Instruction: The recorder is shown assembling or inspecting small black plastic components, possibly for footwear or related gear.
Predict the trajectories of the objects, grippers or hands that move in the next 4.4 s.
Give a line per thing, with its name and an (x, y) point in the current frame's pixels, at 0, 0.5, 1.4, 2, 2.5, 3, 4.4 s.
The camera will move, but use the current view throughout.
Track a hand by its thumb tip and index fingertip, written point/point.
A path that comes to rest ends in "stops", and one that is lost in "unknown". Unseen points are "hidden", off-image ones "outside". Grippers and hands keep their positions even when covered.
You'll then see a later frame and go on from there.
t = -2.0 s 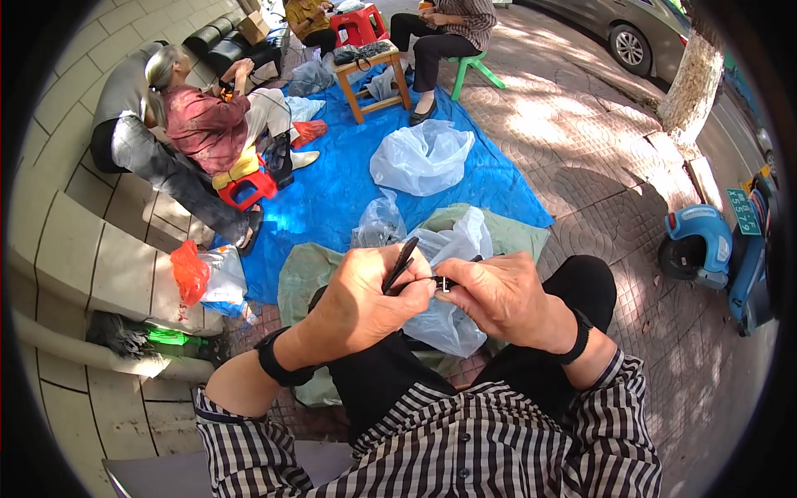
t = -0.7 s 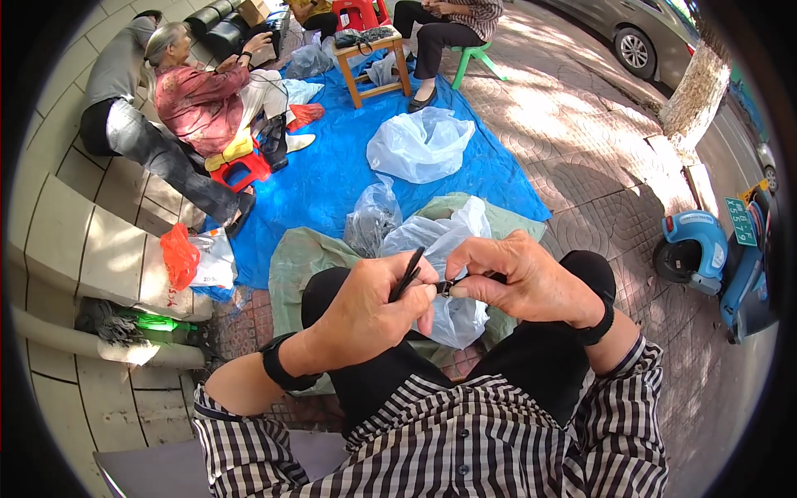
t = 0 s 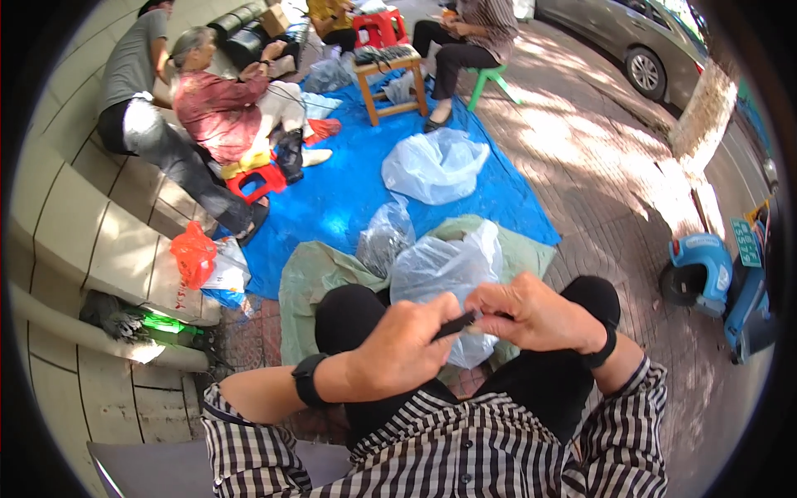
black strap: (488, 315) (490, 305) (463, 239) (482, 241) (492, 248) (481, 249) (466, 235)
black strap: (451, 327) (456, 313) (405, 266) (437, 259) (451, 271) (455, 265) (450, 264)
small metal buckle: (474, 322) (477, 310) (442, 254) (474, 253) (482, 257) (478, 261) (469, 245)
left hand: (460, 325)/(452, 328) (471, 315)/(465, 318) (436, 259)/(437, 271) (468, 265)/(464, 250) (480, 269)/(486, 270) (478, 268)/(477, 281) (466, 252)/(463, 255)
right hand: (480, 329)/(478, 315) (483, 316)/(486, 305) (462, 260)/(471, 249) (487, 240)/(477, 247) (492, 241)/(489, 250) (476, 247)/(483, 257) (480, 240)/(480, 249)

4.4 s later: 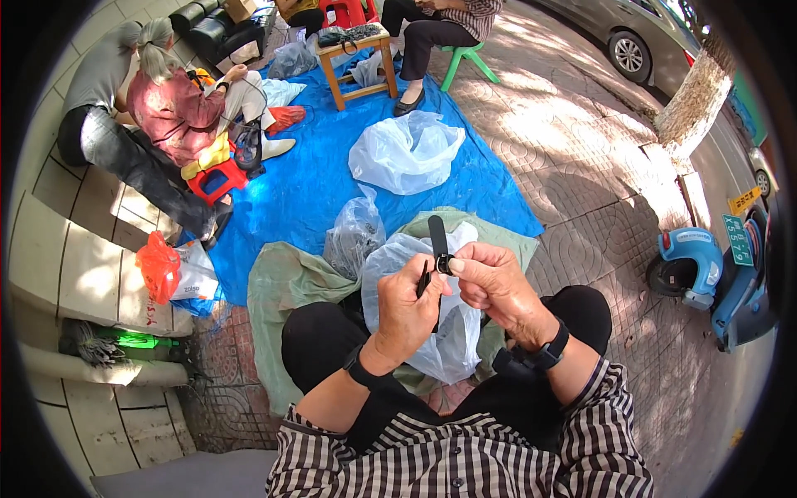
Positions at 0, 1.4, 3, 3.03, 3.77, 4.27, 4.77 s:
black strap: (441, 251) (444, 276) (456, 280) (455, 282) hidden hidden hidden
black strap: (422, 285) (427, 306) (430, 307) (429, 307) (310, 333) hidden hidden
small metal buckle: (445, 264) (451, 280) (464, 270) (463, 270) hidden hidden hidden
brown patterned handbag: hidden hidden hidden hidden (342, 364) (344, 360) (322, 347)
left hand: (441, 270)/(438, 273) (449, 293)/(444, 293) (445, 309)/(439, 317) (442, 310)/(436, 319) (317, 332)/(316, 332) (358, 315)/(356, 315) (322, 320)/(322, 321)
right hand: (457, 258)/(458, 269) (460, 282)/(449, 268) (468, 265)/(475, 269) (466, 264)/(472, 268) (478, 264)/(475, 267) unknown

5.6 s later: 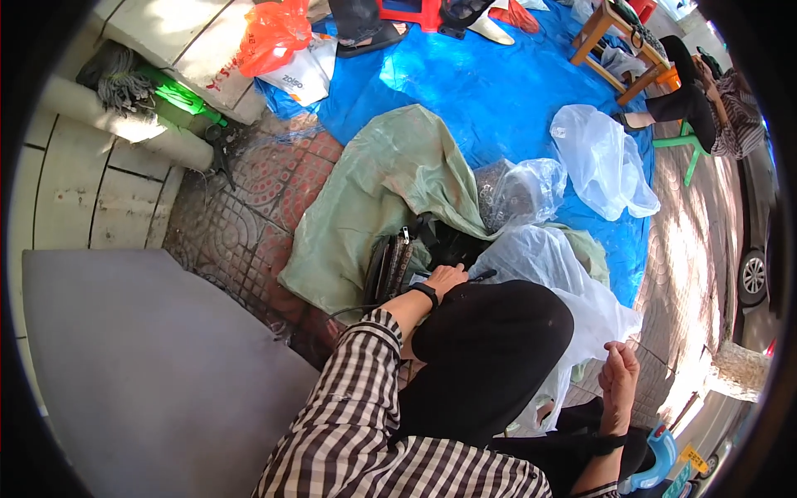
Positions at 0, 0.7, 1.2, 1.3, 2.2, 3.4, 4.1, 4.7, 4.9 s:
black strap: (478, 276) (454, 265) (454, 254) (452, 256) (381, 236) hidden hidden hidden hidden
brown patterned handbag: (390, 270) (390, 270) (390, 270) (390, 270) (364, 271) (342, 265) (380, 268) (388, 269) (390, 269)
left hand: (463, 286)/(459, 280) (456, 276)/(454, 279) (458, 256)/(457, 260) (458, 259)/(457, 259) (389, 237)/(385, 242) (371, 239)/(367, 233) (378, 289)/(371, 279) (373, 296)/(352, 286) (375, 301)/(357, 289)

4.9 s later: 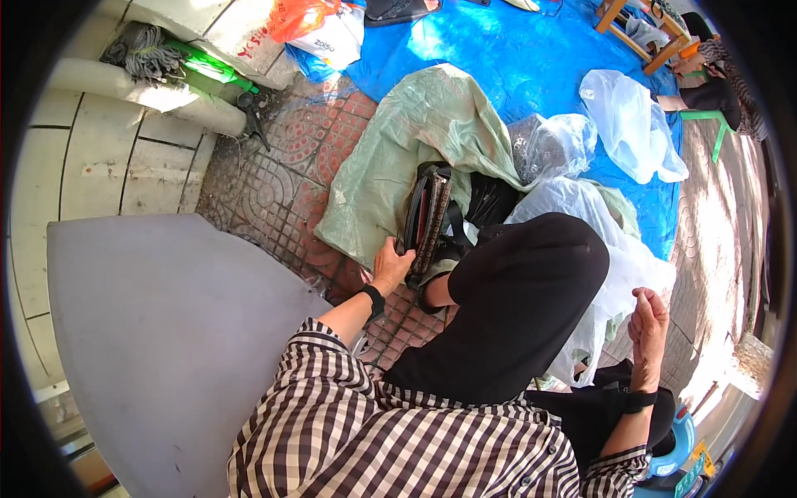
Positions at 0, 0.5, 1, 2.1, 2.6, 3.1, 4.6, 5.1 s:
black strap: hidden hidden hidden hidden (421, 155) (496, 168) (654, 310) (647, 319)
small metal buckle: hidden hidden hidden hidden hidden hidden (659, 342) (680, 337)
brown patterned handbag: (426, 220) (423, 222) (420, 222) (441, 211) (481, 265) stops
left hand: (411, 252)/(393, 240) (404, 263)/(399, 262) (403, 264)/(394, 249) (418, 198)/(417, 204) (418, 160)/(413, 161) (508, 164)/(517, 163) (660, 330)/(656, 332) (660, 326)/(655, 322)
right hand: (641, 294)/(635, 292) (641, 295)/(633, 294) (641, 294)/(633, 293) (638, 298)/(631, 296) (632, 300)/(626, 301) (636, 299)/(619, 318) (648, 348)/(666, 330) (677, 344)/(680, 331)

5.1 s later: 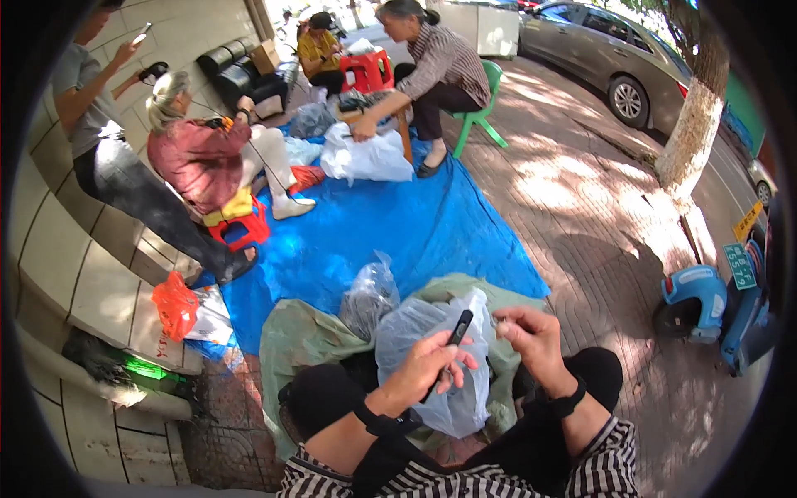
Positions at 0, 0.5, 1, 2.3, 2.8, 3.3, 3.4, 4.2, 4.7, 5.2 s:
black strap: (448, 349) (462, 349) (464, 363) (475, 357) (476, 352) (470, 352) (471, 351) (488, 353) (489, 361) (481, 366)
small metal buckle: (497, 321) (494, 323) (488, 336) (488, 347) (477, 347) (463, 354) (463, 353) (492, 356) (485, 363) (480, 366)
left hand: (456, 343)/(469, 339) (462, 350)/(470, 365) (466, 355)/(476, 375) (479, 352)/(489, 368) (475, 351)/(485, 359) (459, 345)/(457, 355) (454, 343)/(455, 357) (465, 346)/(467, 358) (478, 353)/(475, 362) (466, 356)/(458, 374)
right hand: (496, 329)/(494, 318) (498, 329)/(492, 315) (495, 339)/(485, 330) (492, 352)/(486, 338) (483, 351)/(484, 350) (474, 363)/(471, 348) (473, 364)/(472, 346) (488, 363)/(490, 339) (481, 368)/(482, 345) (474, 376)/(477, 354)

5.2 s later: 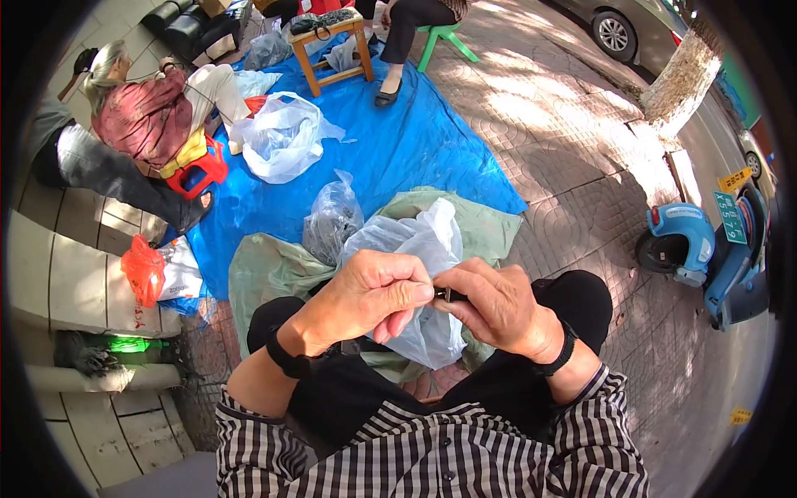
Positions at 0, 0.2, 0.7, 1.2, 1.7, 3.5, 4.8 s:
black strap: (448, 295) (447, 297) (429, 324) (428, 341) (444, 340) (440, 339) (431, 345)
small metal buckle: (447, 295) (446, 297) (434, 325) (436, 344) (447, 342) (449, 338) (430, 346)
left hand: (429, 284)/(421, 306) (425, 289)/(418, 310) (419, 328)/(410, 332) (416, 352)/(402, 344) (420, 339)/(415, 345) (404, 338)/(413, 341) (410, 347)/(407, 356)
right hand: (442, 307)/(442, 281) (438, 309)/(439, 285) (433, 334)/(434, 305) (433, 354)/(434, 325) (433, 357)/(442, 323) (432, 355)/(445, 326) (421, 357)/(427, 326)

